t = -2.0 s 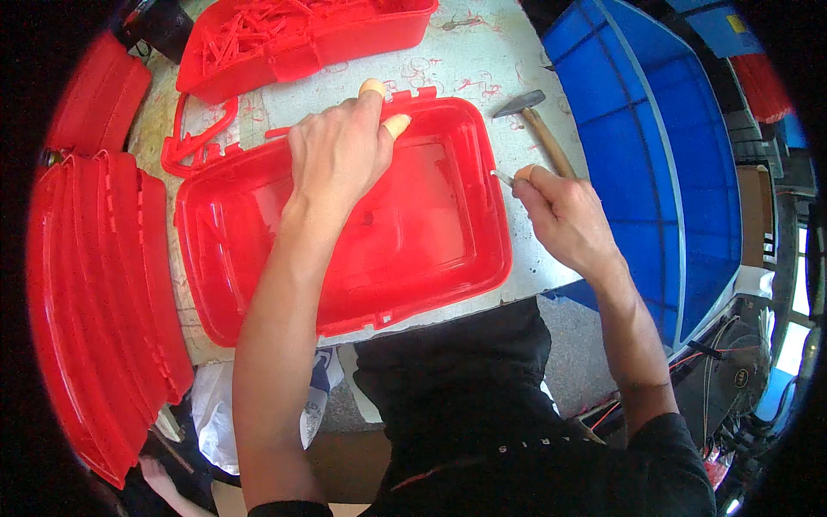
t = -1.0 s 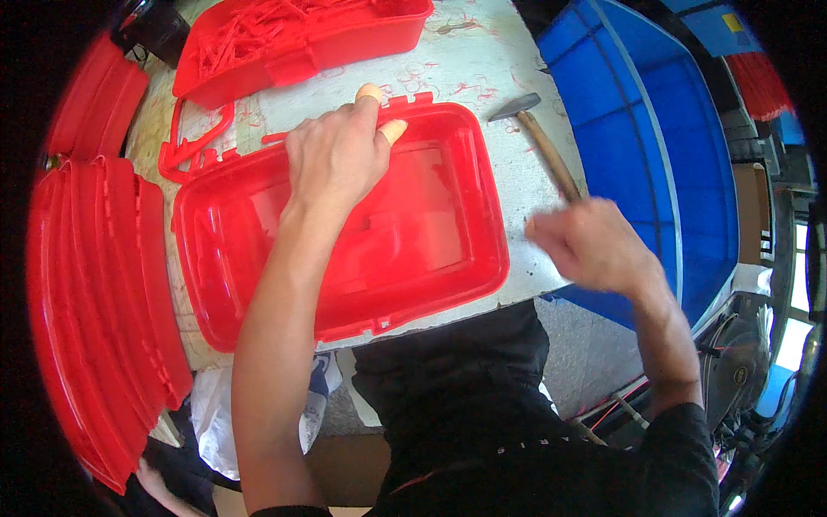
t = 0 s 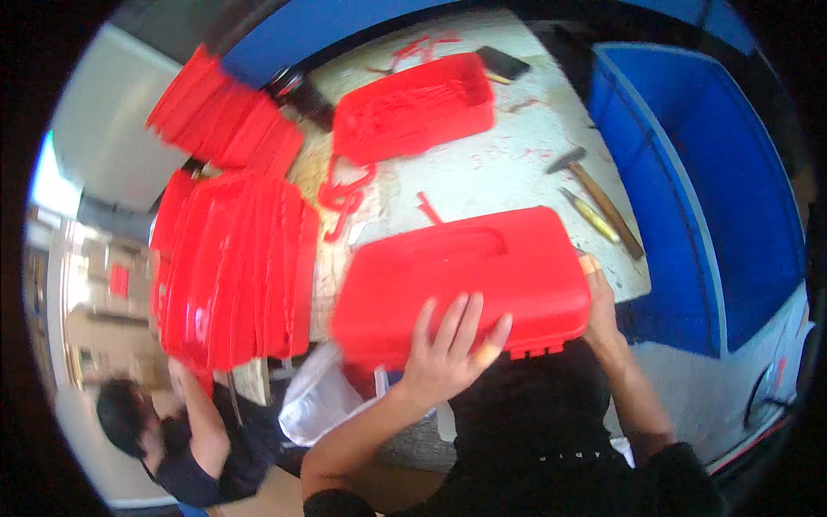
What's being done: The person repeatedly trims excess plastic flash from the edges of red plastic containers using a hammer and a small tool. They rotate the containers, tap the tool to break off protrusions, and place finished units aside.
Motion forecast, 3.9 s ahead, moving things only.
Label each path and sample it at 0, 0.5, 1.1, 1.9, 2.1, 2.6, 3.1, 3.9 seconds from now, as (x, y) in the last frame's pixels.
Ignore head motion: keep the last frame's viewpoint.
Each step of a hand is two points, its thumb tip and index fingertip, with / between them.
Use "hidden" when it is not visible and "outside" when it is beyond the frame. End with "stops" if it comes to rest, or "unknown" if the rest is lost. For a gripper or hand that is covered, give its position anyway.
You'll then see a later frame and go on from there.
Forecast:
red plastic toolbox lid: (461, 287) (463, 255) (470, 268) (464, 243) (464, 243) (478, 250) (475, 270) (482, 282)
red plastic carry handle: (341, 220) (341, 220) (341, 220) (301, 185) (501, 260) (557, 302) (549, 191) (455, 260)
left hand: (484, 339)/(506, 314) (417, 272)/(397, 220) (399, 354)/(408, 355) (313, 205)/(307, 201) (493, 300)/(494, 275) (416, 215)/(407, 219) (424, 302)/(414, 308) (431, 181)/(423, 200)
right hand: (560, 281)/(572, 245) (531, 127)/(523, 74) (450, 224)/(433, 207) (472, 333)/(462, 307) (509, 295)/(513, 251) (542, 299)/(537, 306) (530, 212)/(551, 210) (449, 242)/(469, 263)

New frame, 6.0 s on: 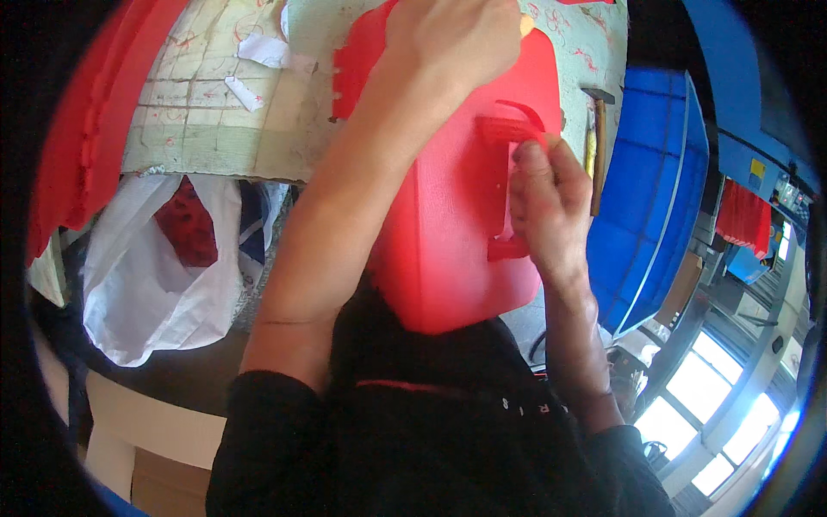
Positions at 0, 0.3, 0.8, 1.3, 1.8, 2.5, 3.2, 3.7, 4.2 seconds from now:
red plastic toolbox lid: (450, 174) (455, 177) (465, 185) (451, 155) (493, 148) (492, 188) (430, 169) (623, 232) (510, 200)
yellow-handled trimming knife: (591, 142) (591, 142) (591, 142) (591, 142) (591, 142) (570, 166) (516, 239) (668, 215) (556, 237)
red plastic carry handle: (523, 181) (521, 179) (532, 199) (516, 186) (497, 176) (487, 195) (438, 144) (461, 167) (494, 203)
left hand: (522, 20)/(481, 28) (521, 19)/(473, 25) (503, 44)/(465, 42) (488, 58)/(483, 28) (452, 39)/(457, 12) (483, 165)/(504, 116) (332, 236)/(352, 225) (610, 229)/(607, 161) (433, 166)/(446, 145)
right hand: (517, 147)/(512, 149) (522, 138)/(512, 145) (539, 162)/(532, 151) (513, 143)/(525, 128) (489, 143)/(504, 115) (573, 185)/(575, 173) (521, 244)/(510, 238) (672, 230)/(664, 217) (583, 261)/(570, 258)

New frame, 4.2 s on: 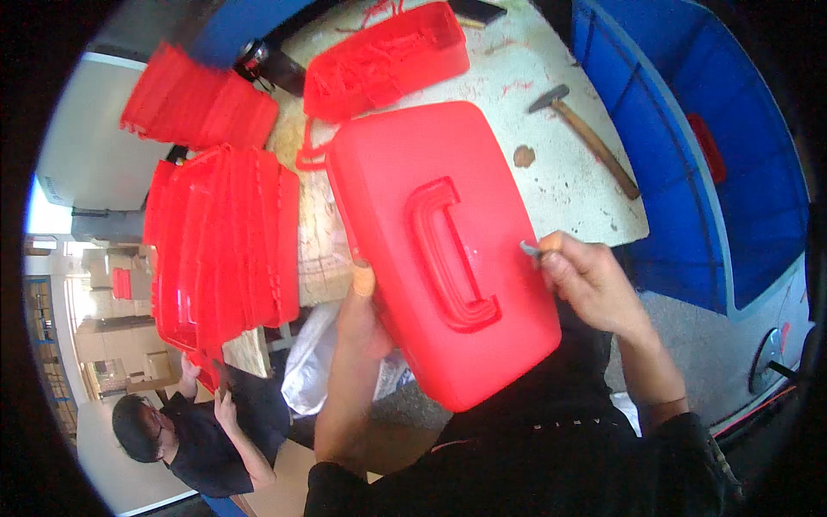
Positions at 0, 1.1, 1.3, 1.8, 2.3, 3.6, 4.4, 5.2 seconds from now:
red plastic toolbox lid: (443, 252) (453, 275) (451, 274) (117, 232) (161, 244) (178, 244) stops
red plastic toolbox lid: (707, 147) (707, 147) (707, 147) (707, 147) (702, 145) (726, 18) (428, 235) (458, 208)
yellow-handled trimming knife: (535, 252) (532, 292) (543, 314) (536, 171) (546, 168) (546, 168) (553, 157) (569, 195)
red plastic carry handle: (442, 258) (492, 288) (488, 288) (155, 191) hidden hidden hidden hidden
left hand: (351, 264)/(394, 247) (402, 314)/(428, 291) (398, 312)/(421, 289) (92, 315)/(88, 278) (188, 230)/(171, 242) (450, 209)/(475, 189) (305, 267)/(322, 248) (551, 292)/(553, 258)
right hand: (549, 258)/(543, 262) (540, 299)/(543, 294) (542, 314)/(545, 309) (539, 196)/(532, 163) (719, 122)/(716, 104) unknown

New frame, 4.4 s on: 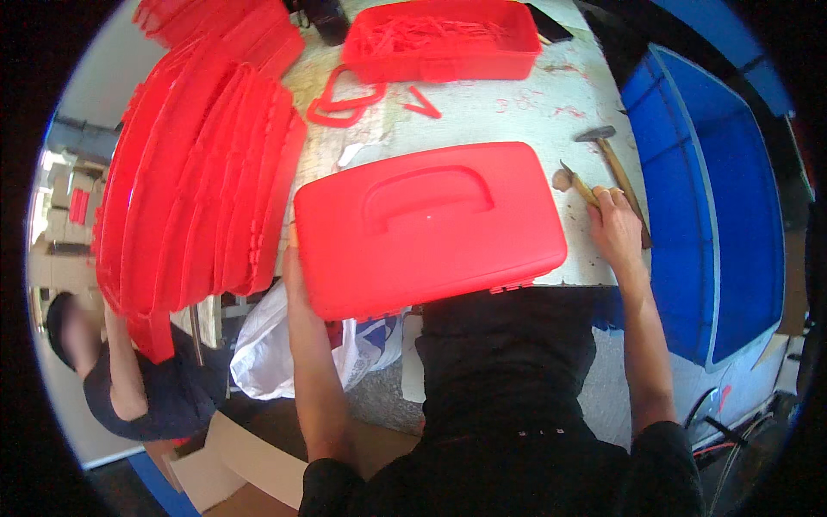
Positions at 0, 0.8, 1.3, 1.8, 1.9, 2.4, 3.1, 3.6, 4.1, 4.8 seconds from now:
red plastic toolbox lid: (430, 229) (485, 209) (464, 185) (477, 198) (476, 189) (476, 189) (443, 243) (496, 277) stops
yellow-handled trimming knife: (583, 189) (605, 232) (602, 245) stops
small red plastic strip: hidden hidden hidden outside outside (556, 188) (628, 236) (501, 166) (499, 171) (494, 164)
left hand: (294, 232)/(315, 215) (565, 317)/(574, 286) (473, 278)/(468, 232) (498, 271)/(499, 246) (478, 227)/(483, 206) (535, 215)/(547, 202) (500, 140)/(495, 119) (484, 173)/(476, 151) (487, 174)/(467, 162) (485, 168)/(472, 158)
right hand: (596, 209)/(599, 190) (621, 216)/(602, 207) (530, 65)/(523, 64) outside outside (562, 207)/(561, 197) (627, 245)/(619, 246) (510, 167)/(520, 169) stops

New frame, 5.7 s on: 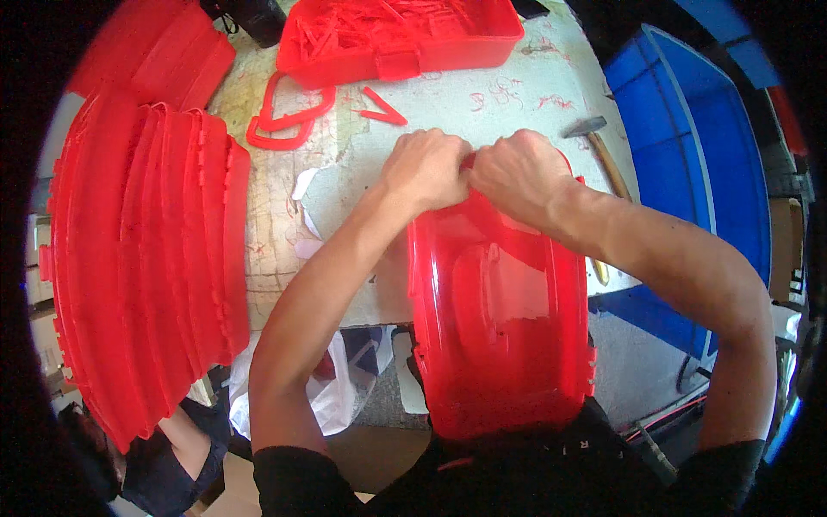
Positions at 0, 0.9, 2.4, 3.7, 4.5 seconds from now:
red plastic toolbox lid: (500, 297) (506, 288) (443, 227) (485, 271) (476, 285)
small red plastic strip: hidden hidden (645, 226) (439, 171) (446, 174)
left hand: (461, 174)/(458, 163) (481, 173)/(471, 158) (430, 116)/(408, 104) (419, 172)/(413, 160) (427, 178)/(412, 172)
right hand: (501, 177)/(502, 180) (509, 159)/(519, 162) (648, 227)/(636, 243) (460, 170)/(465, 165) (466, 170)/(473, 169)

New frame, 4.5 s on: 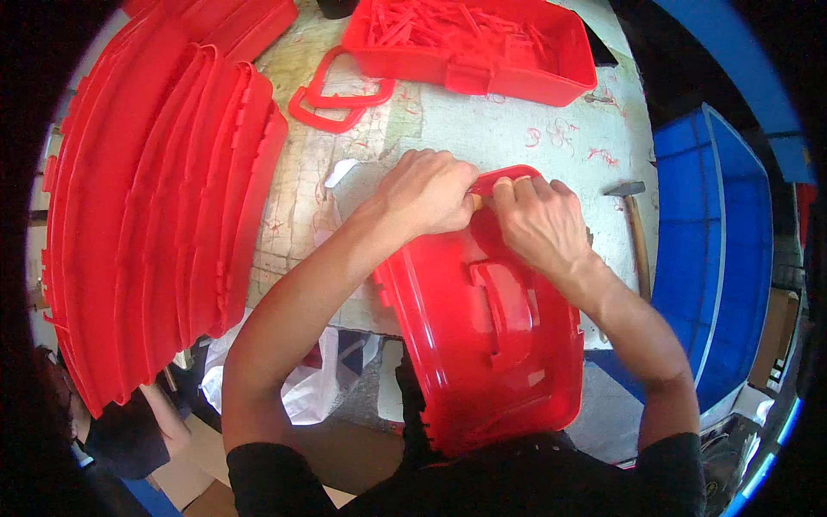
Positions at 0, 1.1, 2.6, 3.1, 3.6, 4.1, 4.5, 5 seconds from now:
red plastic toolbox lid: (485, 314) (490, 322) (439, 305) (496, 266) (481, 258) (480, 264) stops
yellow-handled trimming knife: (607, 316) (607, 316) (603, 263) (596, 290) (581, 249) (575, 293) (541, 400) (609, 253)
left hand: (468, 201)/(453, 190) (475, 189)/(467, 180) (381, 190)/(389, 169) (504, 198)/(501, 159) (535, 199)/(504, 177) (540, 201)/(507, 174) (541, 200)/(507, 177) (547, 199)/(513, 187)
right hand: (509, 204)/(516, 205) (514, 186)/(521, 188) (546, 310)/(550, 288) (610, 301)/(597, 304) (596, 258)/(575, 272) (589, 299)/(572, 318) (559, 400)/(556, 400) (626, 270)/(623, 271)

